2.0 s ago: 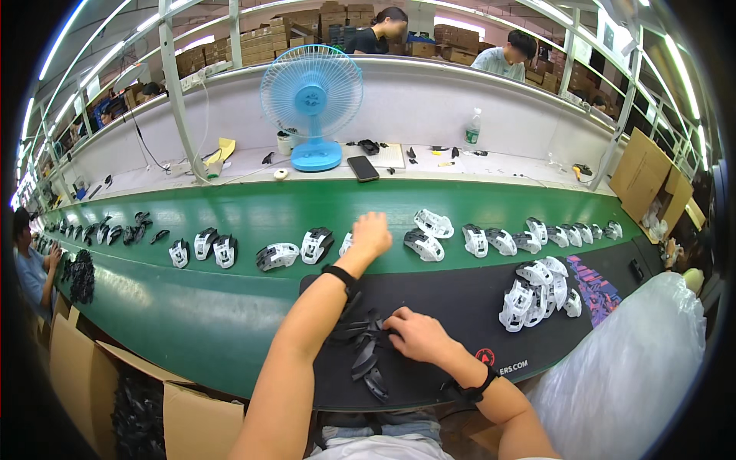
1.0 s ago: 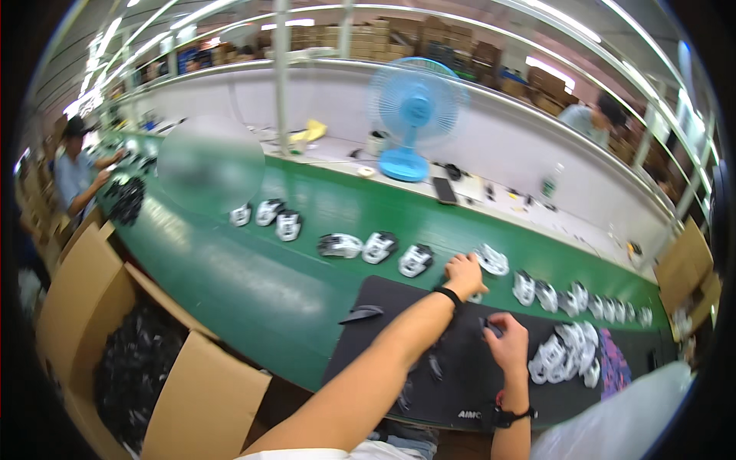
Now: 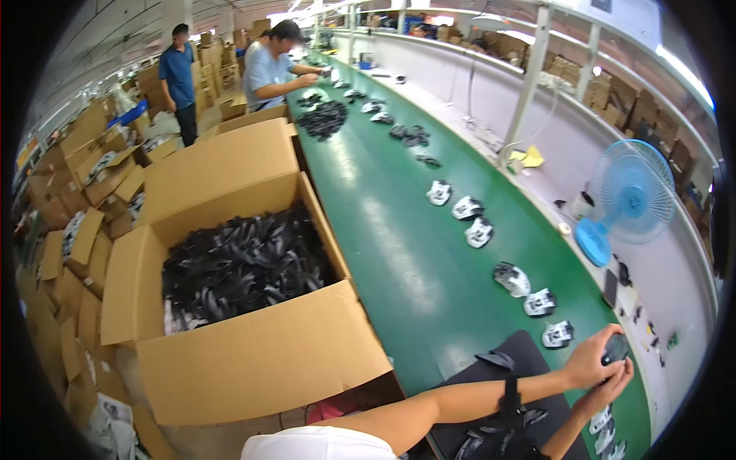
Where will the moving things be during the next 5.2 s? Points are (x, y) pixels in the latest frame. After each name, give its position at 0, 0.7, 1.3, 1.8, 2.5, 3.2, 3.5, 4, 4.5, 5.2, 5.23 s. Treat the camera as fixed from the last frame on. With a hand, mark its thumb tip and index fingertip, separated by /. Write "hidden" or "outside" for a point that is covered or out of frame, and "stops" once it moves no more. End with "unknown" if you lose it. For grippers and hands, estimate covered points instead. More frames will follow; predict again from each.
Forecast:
white and black mouse shell: (615, 350) (615, 374) (616, 365) (616, 380) (616, 357) (616, 360) (618, 374) (613, 345) (577, 342) stops
white and black mouse shell: (594, 359) (594, 359) (594, 359) (594, 359) (594, 359) (594, 359) (594, 359) (594, 359) (594, 359) (568, 327) (568, 325)
curved black plastic side panel: (622, 355) hidden hidden hidden hidden hidden hidden hidden (576, 348) hidden hidden
left hand: (618, 362)/(621, 329) (616, 379)/(620, 359) (616, 371)/(619, 350) (616, 383)/(622, 360) (620, 363)/(623, 342) (620, 371)/(623, 349) (613, 387)/(622, 365) (618, 357)/(615, 342) (568, 353)/(560, 326) (586, 368)/(580, 335) (586, 366)/(582, 332)

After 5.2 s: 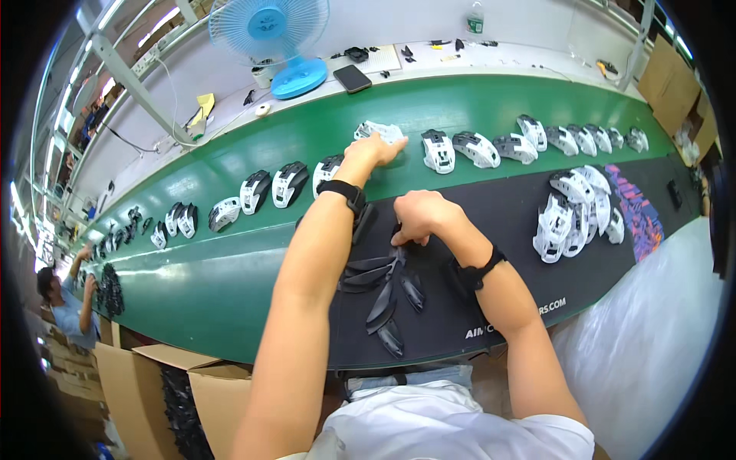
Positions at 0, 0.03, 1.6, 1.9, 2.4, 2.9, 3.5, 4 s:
white and black mouse shell: (379, 135) (379, 134) (390, 174) (394, 182) (400, 157) (416, 150) (365, 159) (332, 183)
curved black plastic side panel: (398, 233) (397, 232) (420, 166) (426, 181) (437, 153) (447, 126) hidden hidden
left hand: (410, 150)/(373, 139) (409, 148)/(371, 136) (389, 156)/(388, 161) (373, 147)/(388, 157) (414, 157)/(398, 150) (404, 142)/(394, 153) (365, 143)/(356, 144) (335, 162)/(306, 151)
right hand: (400, 249)/(421, 240) (398, 246)/(418, 237) (424, 135)/(405, 145) (421, 133)/(395, 147) (437, 143)/(420, 142) (463, 124)/(435, 119) (416, 144)/(407, 142) (374, 260)/(365, 239)

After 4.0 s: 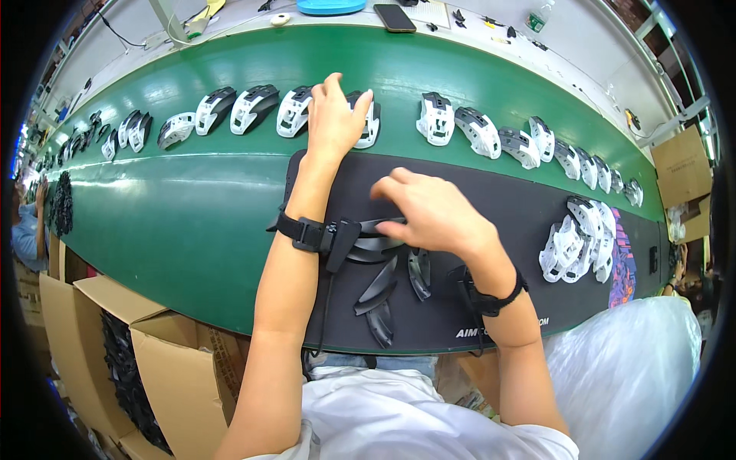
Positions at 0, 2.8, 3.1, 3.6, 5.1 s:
white and black mouse shell: (365, 121) (394, 118) stops
white and black mouse shell: (436, 117) (430, 109) (401, 116) (331, 112) (331, 112)
white and black mouse shell: (478, 131) (478, 131) (478, 131) (471, 134) (544, 156)
curved black plastic side panel: (420, 274) (420, 274) (419, 272) (442, 206) (504, 153)
left hand: (368, 97)/(335, 75) (424, 82)/(412, 74) (390, 88)/(380, 62) (462, 122)/(411, 102) (518, 153)/(515, 118)
right hand: (391, 226)/(386, 199) (459, 168)/(462, 157) (417, 267)/(416, 240) (444, 230)/(451, 212) (497, 130)/(494, 125)

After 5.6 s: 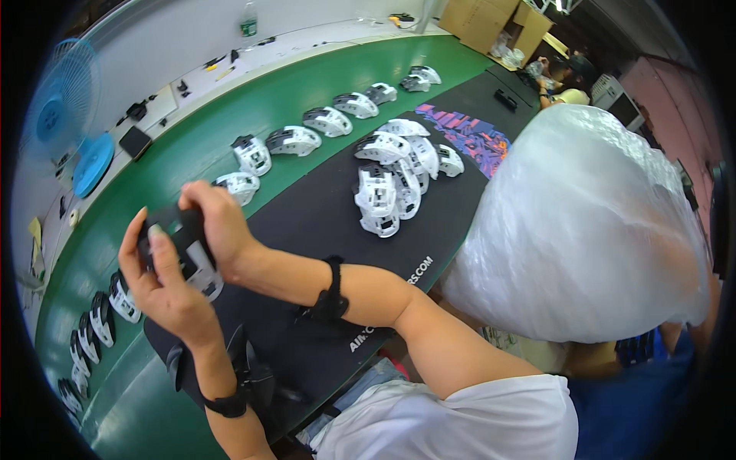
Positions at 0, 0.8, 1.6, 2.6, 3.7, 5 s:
white and black mouse shell: (184, 251) (182, 250) (136, 302) (118, 316) stops
white and black mouse shell: (237, 187) (237, 187) (237, 187) (206, 201) (169, 252) (172, 257)
curved black plastic side panel: hidden hidden (223, 337) (215, 192) (189, 231) (177, 244)
left hand: (147, 238)/(142, 215) (135, 234)/(134, 217) (150, 236)/(133, 229) (209, 205)/(180, 191) (169, 238)/(160, 226) (139, 230)/(143, 218)
right hand: (184, 188)/(185, 218) (170, 202)/(166, 238) (238, 343)/(219, 315) (203, 183)/(190, 176) (183, 223)/(181, 221) (169, 193)/(167, 229)

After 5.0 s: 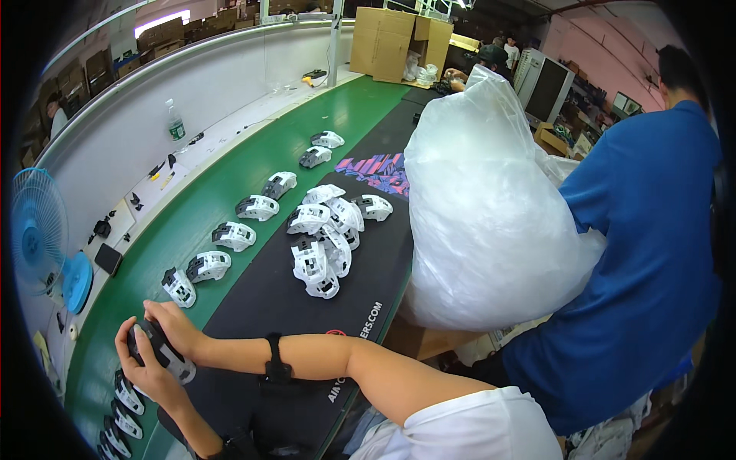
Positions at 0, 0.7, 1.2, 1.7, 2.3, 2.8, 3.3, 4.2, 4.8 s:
white and black mouse shell: (161, 351) (140, 356) (154, 334) (160, 350) (156, 361) (156, 361) (156, 361) (156, 361) hidden
white and black mouse shell: (178, 287) (178, 287) (178, 287) (178, 287) (174, 307) (173, 310) (177, 325) (131, 381) (160, 327)
curved black plastic side panel: hidden hidden hidden hidden hidden (279, 377) (258, 352) (131, 309) hidden
left hand: (130, 334)/(131, 323) (118, 339)/(109, 333) (143, 311)/(131, 304) (136, 312)/(122, 304) (175, 293)/(148, 282) (171, 290)/(147, 290) (146, 293)/(132, 278) (117, 328)/(105, 319) (127, 335)/(109, 325)
right hand: (147, 300)/(153, 329) (165, 347)/(170, 344) outside/(222, 437) (250, 455)/(218, 455) (265, 412)/(248, 415) (297, 394)/(272, 384) (271, 364)/(261, 361) (121, 293)/(123, 303) (125, 320)/(122, 319)

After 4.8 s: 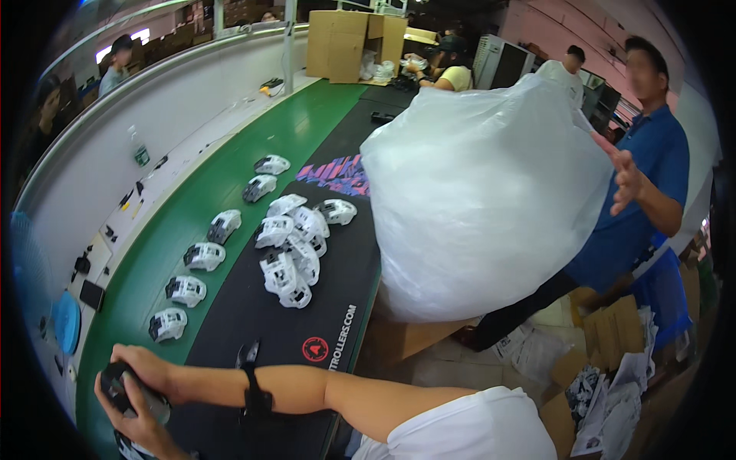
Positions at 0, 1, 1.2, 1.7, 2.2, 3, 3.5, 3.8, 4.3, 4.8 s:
white and black mouse shell: (132, 392) (128, 390) (125, 394) (118, 391) (114, 383) (114, 382) (115, 383) (117, 381) (120, 363) (156, 396)
curved black plastic side panel: hidden (129, 373) (120, 382) (110, 379) (105, 369) (104, 368) (105, 369) (104, 366) (125, 354) hidden
left hand: (119, 378)/(103, 369) (114, 374)/(103, 369) (97, 387)/(90, 373) (82, 388)/(87, 372) (82, 378)/(87, 363) (83, 372)/(87, 359) (84, 375)/(82, 358) (87, 371)/(86, 355) (98, 354)/(100, 349) (125, 438)/(105, 409)
right hand: (115, 364)/(112, 362) (117, 363)/(114, 360) (101, 347)/(111, 376) (95, 350)/(115, 370) (94, 350)/(109, 371) (107, 335)/(109, 360) (103, 335)/(101, 352) (105, 339)/(107, 348) (115, 349)/(112, 345) (144, 383)/(142, 366)

